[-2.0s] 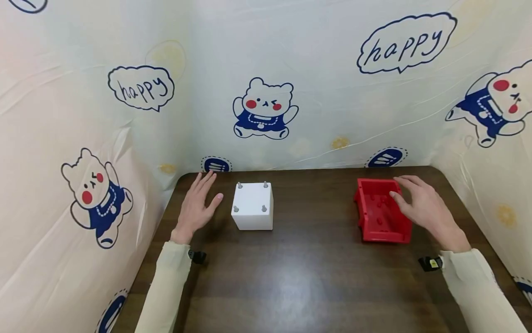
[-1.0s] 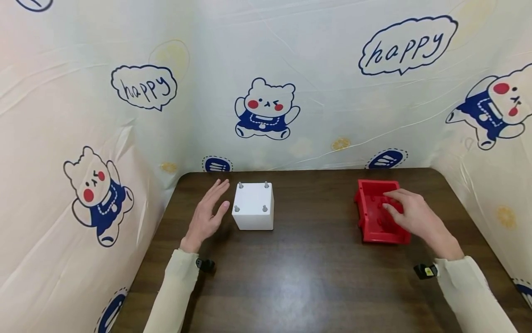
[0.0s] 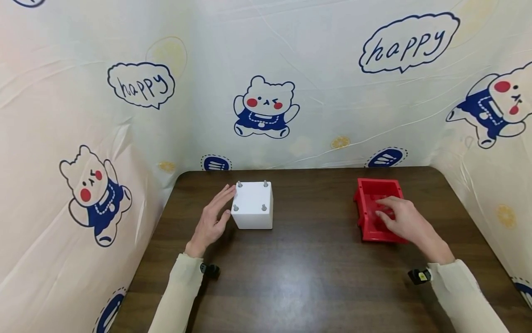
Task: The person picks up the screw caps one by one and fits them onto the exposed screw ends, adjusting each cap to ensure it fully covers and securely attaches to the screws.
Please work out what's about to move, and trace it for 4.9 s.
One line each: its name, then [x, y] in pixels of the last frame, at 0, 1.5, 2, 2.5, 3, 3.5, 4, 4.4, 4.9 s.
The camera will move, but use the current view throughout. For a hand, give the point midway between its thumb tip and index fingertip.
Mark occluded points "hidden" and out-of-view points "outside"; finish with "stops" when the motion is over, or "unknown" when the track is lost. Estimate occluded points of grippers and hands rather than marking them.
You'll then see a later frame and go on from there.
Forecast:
left hand: [224, 200] [231, 205] [232, 204] [232, 205] [233, 204] [234, 204] [237, 206] stops
right hand: [370, 210] [371, 222] [373, 224] [373, 225] [369, 221] [371, 215] [370, 210] [372, 207] [370, 204]

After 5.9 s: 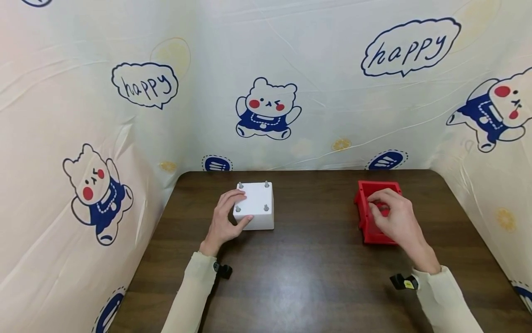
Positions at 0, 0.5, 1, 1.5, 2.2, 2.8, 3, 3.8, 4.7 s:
small red screw cap: [368, 203] [361, 202] [353, 202] [349, 201] [345, 199] [336, 199] [335, 199] [324, 200] [319, 201]
right hand: [362, 204] [356, 204] [347, 205] [343, 205] [338, 202] [330, 202] [328, 202] [318, 202] [312, 203]

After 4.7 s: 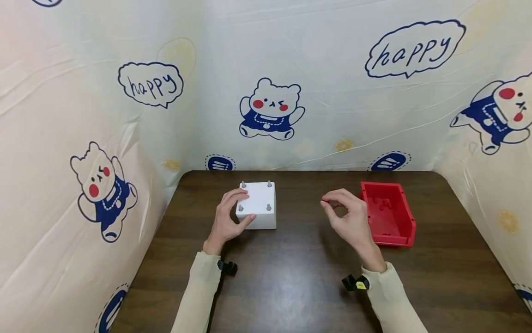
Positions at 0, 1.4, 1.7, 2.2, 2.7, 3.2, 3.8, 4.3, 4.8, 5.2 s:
small red screw cap: [322, 201] [311, 201] [308, 199] [304, 198] [301, 198] [296, 200] [289, 202] [284, 202] stops
right hand: [315, 203] [304, 202] [301, 201] [297, 199] [294, 200] [289, 203] [281, 206] [277, 204] stops

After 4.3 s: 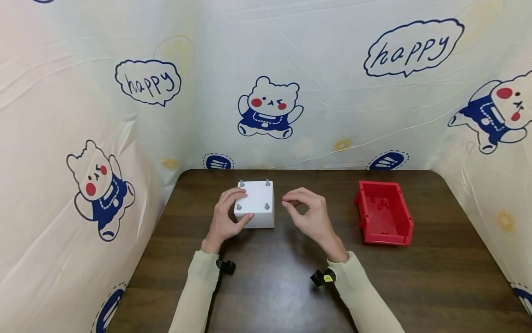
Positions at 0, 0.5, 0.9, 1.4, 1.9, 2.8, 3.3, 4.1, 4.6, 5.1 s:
small red screw cap: [283, 201] [282, 201] [280, 201] [275, 201] [274, 201] [268, 200] [269, 201] [267, 202] stops
right hand: [275, 203] [274, 203] [272, 203] [268, 204] [266, 203] [262, 202] stops

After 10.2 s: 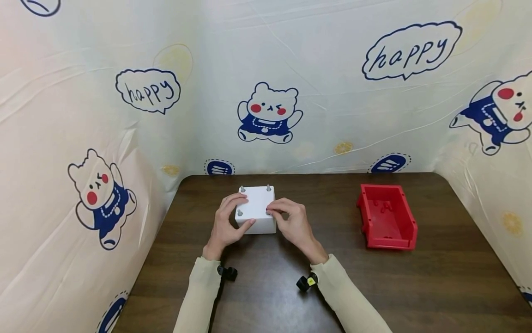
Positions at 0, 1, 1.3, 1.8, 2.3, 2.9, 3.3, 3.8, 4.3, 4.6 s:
right hand: [259, 211] [260, 212] [260, 212] [265, 211] [269, 211] [276, 211] [278, 212] [281, 213] [286, 214] [288, 215]

